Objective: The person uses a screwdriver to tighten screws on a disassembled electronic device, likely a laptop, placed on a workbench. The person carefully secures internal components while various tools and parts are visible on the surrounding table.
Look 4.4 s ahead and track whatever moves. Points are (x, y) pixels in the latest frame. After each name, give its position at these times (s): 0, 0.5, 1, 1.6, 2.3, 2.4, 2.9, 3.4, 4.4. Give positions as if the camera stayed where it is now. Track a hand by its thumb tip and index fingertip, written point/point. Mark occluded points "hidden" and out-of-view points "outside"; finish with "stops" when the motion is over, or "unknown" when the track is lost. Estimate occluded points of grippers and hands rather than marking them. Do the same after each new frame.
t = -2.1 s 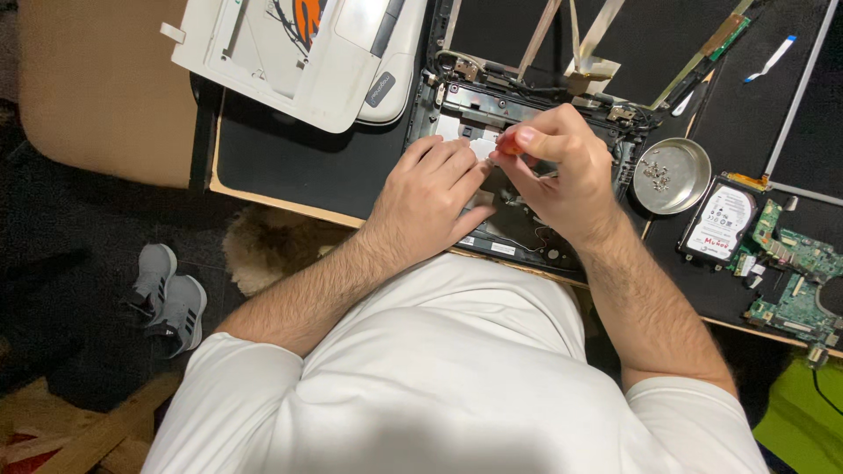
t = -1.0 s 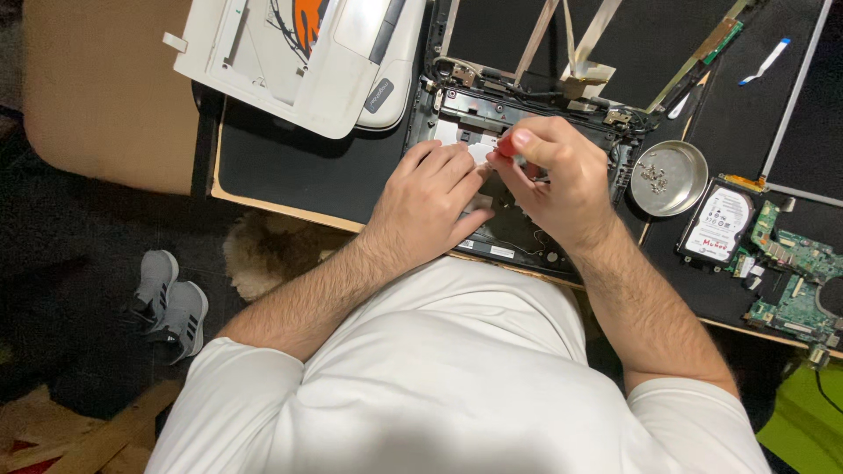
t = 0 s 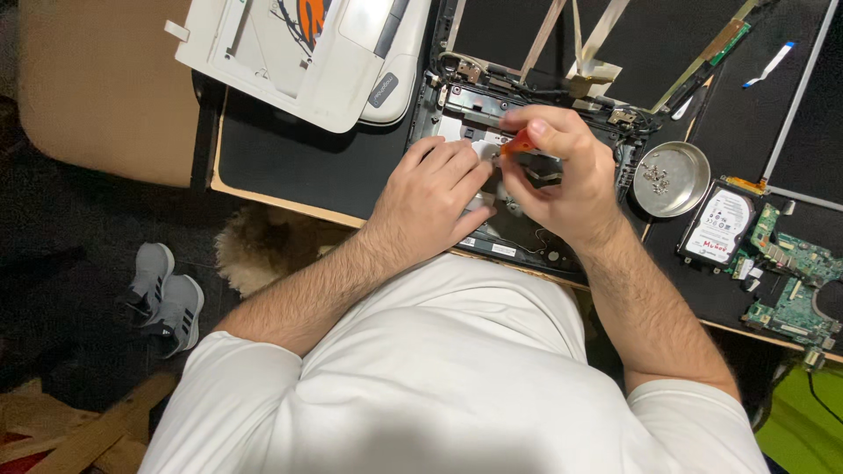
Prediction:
red and orange screwdriver: (519, 142) (512, 146) (522, 142) (514, 145) (514, 144) (512, 145) (542, 167) (751, 190) (735, 187)
left hand: (494, 207)/(487, 167) (495, 208)/(485, 171) (500, 210)/(488, 168) (500, 211)/(484, 172) (498, 211)/(486, 169) (495, 211)/(486, 169) (482, 201)/(478, 155) (480, 215)/(463, 154) (477, 209)/(465, 159)
right hand: (494, 147)/(521, 122) (507, 145)/(524, 130) (500, 146)/(530, 122) (504, 148)/(525, 136) (504, 147)/(520, 130) (502, 149)/(515, 132) (521, 168)/(553, 150) (730, 182)/(808, 193) (722, 178)/(789, 187)

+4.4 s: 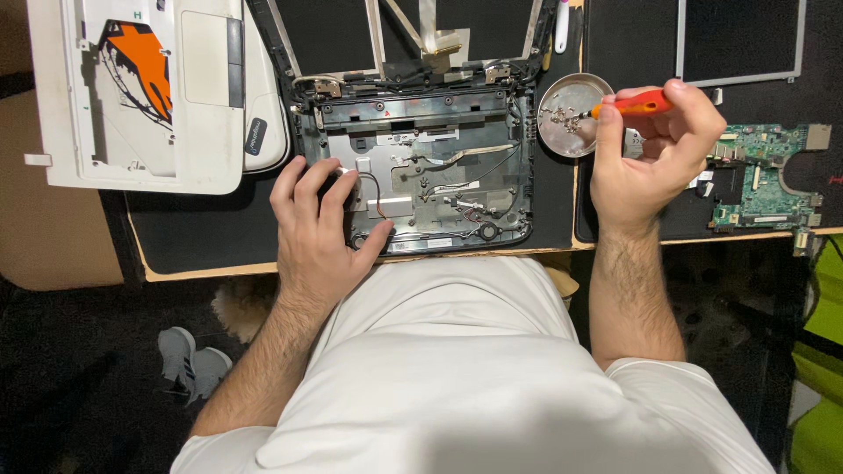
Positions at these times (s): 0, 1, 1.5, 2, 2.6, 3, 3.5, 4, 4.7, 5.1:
red and orange screwdriver: (624, 107) (636, 106) (633, 95) (613, 112) (604, 114) (609, 114) (609, 113) (625, 113) (603, 117) (620, 119)
right hand: (613, 101)/(670, 91) (624, 104)/(687, 87) (623, 93)/(662, 86) (597, 110)/(651, 101) (585, 111)/(636, 95) (586, 111)/(642, 95) (594, 112)/(645, 102) (610, 109)/(658, 103) (588, 115)/(635, 106) (610, 118)/(665, 110)

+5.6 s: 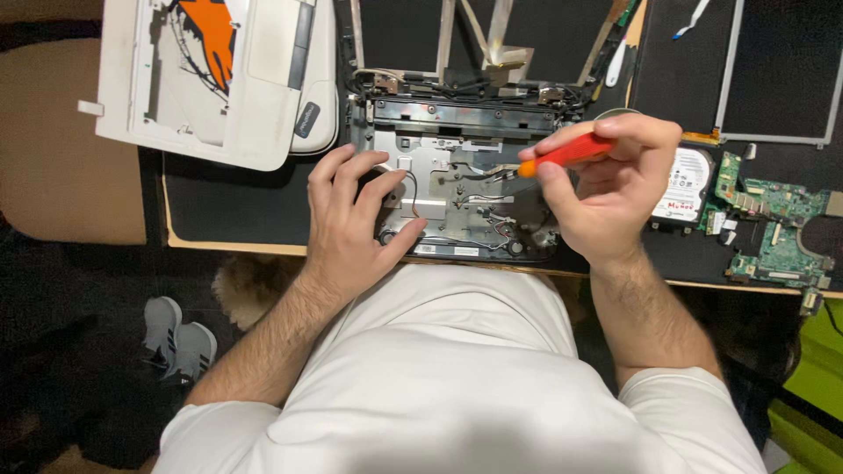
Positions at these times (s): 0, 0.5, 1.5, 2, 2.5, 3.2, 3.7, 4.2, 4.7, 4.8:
red and orange screwdriver: (560, 155) (471, 149) (499, 144) (533, 134) (529, 135) (513, 147) (505, 153) (501, 161) (501, 150) (502, 149)
left hand: (422, 214)/(398, 175) (421, 198)/(405, 180) (446, 184)/(434, 186) (464, 180)/(454, 188) (468, 192)/(454, 180) (465, 186)/(452, 185) (461, 181)/(445, 185) (452, 180)/(441, 187) stops
right hand: (545, 158)/(605, 137) (458, 154)/(494, 120) (485, 147)/(526, 116) (517, 132)/(571, 104) (515, 134)/(566, 106) (499, 147)/(551, 119) (490, 155)/(538, 130) (478, 168)/(529, 139) (475, 170)/(542, 127) (474, 169)/(546, 127)

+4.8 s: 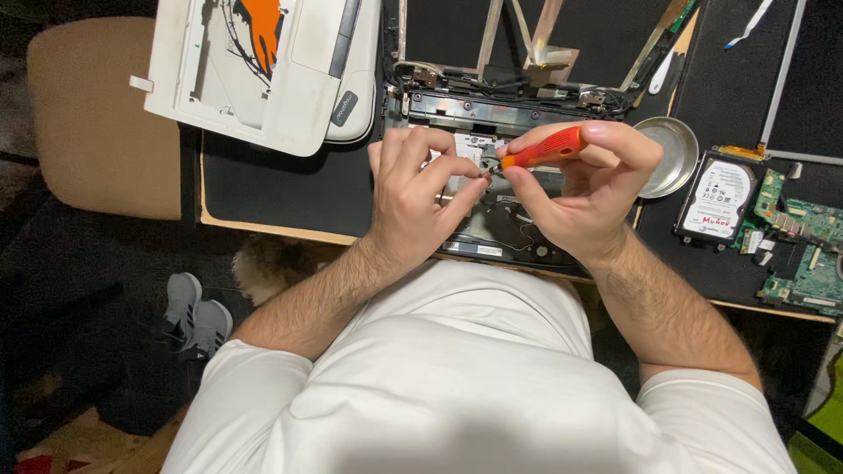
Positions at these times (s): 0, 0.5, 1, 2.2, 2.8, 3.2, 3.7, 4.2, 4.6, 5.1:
red and orange screwdriver: (540, 150) (542, 151) (542, 150) (408, 127) (405, 133) (404, 133) (397, 142) (391, 150) stops
left hand: (482, 173)/(473, 177) (482, 177)/(473, 179) (485, 184)/(468, 173) (425, 219)/(409, 192) (432, 216)/(412, 190) (431, 215)/(412, 189) (435, 219)/(405, 177) (435, 218)/(406, 179) (431, 217)/(404, 179) (427, 216)/(403, 182)
right hand: (508, 168)/(588, 130) (510, 172)/(590, 127) (513, 172)/(594, 128) (409, 146)/(416, 105) (399, 146)/(412, 108) (396, 145)/(408, 111) (391, 149)/(392, 129) (392, 148)/(374, 142) (392, 149)/(367, 125) (388, 150)/(366, 129)

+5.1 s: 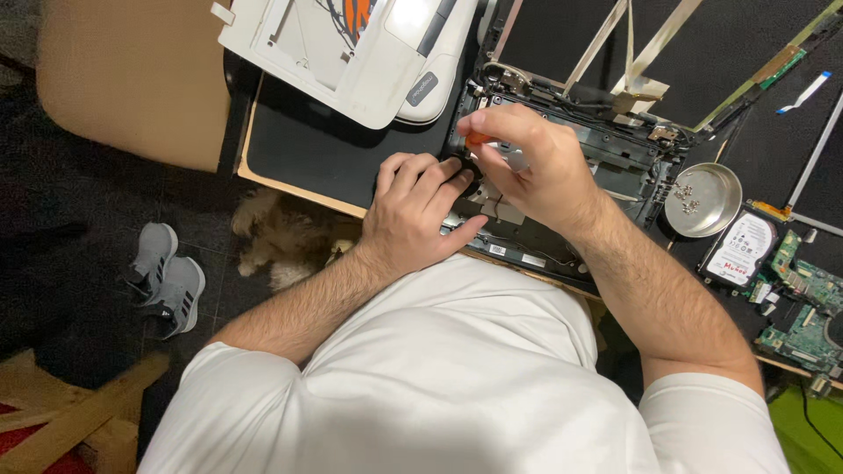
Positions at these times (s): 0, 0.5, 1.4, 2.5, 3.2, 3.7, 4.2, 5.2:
right hand: (471, 142)/(467, 117) (468, 149)/(464, 125) (470, 145)/(475, 118) (472, 141)/(475, 124) (470, 146)/(466, 134) (473, 145)/(477, 133) (466, 149)/(458, 138) (468, 153)/(464, 141)

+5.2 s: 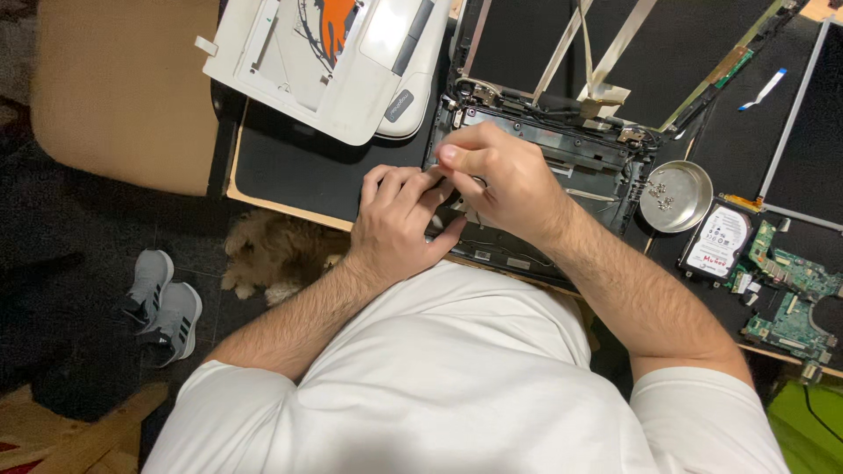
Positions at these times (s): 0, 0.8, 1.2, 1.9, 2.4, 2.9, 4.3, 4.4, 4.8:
left hand: (468, 213)/(449, 188) (464, 213)/(452, 181) (465, 214)/(452, 182) (458, 238)/(446, 187) (460, 255)/(445, 189) stops
right hand: (444, 162)/(438, 152) (446, 159)/(453, 146) (445, 162)/(450, 148) (443, 159)/(441, 142) (449, 160)/(446, 150) (454, 156)/(445, 135) (449, 157)/(454, 142) (444, 157)/(451, 134) (448, 156)/(439, 142)

